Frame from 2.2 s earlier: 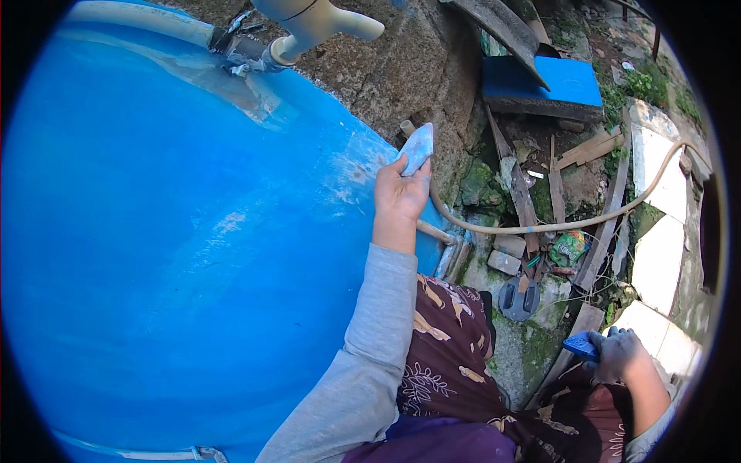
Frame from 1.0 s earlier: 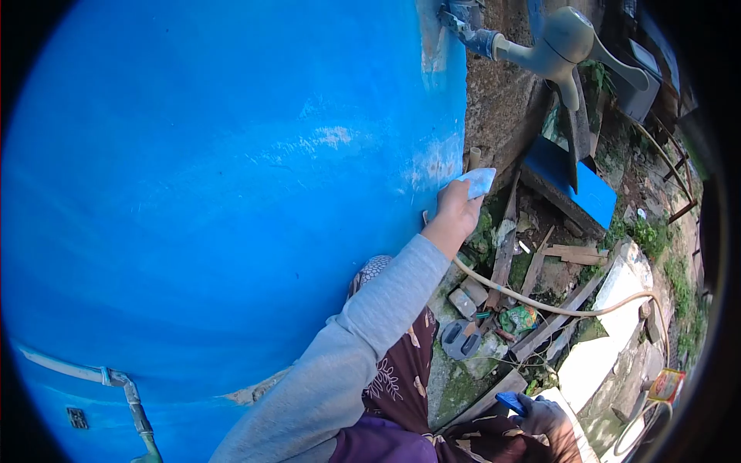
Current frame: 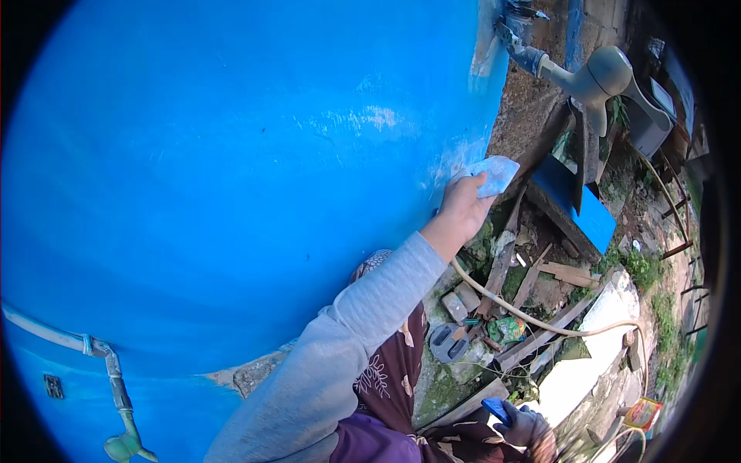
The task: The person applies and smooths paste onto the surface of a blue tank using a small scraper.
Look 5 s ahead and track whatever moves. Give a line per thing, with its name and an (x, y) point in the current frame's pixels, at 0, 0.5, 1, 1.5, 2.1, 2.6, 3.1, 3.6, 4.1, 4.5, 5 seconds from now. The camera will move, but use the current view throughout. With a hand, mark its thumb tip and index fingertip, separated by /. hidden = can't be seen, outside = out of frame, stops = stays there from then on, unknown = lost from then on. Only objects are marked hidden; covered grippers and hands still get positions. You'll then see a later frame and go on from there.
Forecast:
pale blue flat scraper pad: (494, 175) (493, 191) (492, 189) (497, 180) (497, 184) (496, 187) (500, 174) (496, 173) (496, 189) (497, 189) (499, 178)
left hand: (483, 171)/(486, 166) (485, 184)/(484, 182) (483, 187)/(484, 184) (486, 175)/(492, 172) (486, 176)/(490, 173) (490, 181)/(489, 178) (496, 175)/(495, 169) (487, 171)/(489, 164) (488, 181)/(488, 180) (491, 180)/(490, 177) (493, 176)/(492, 171)

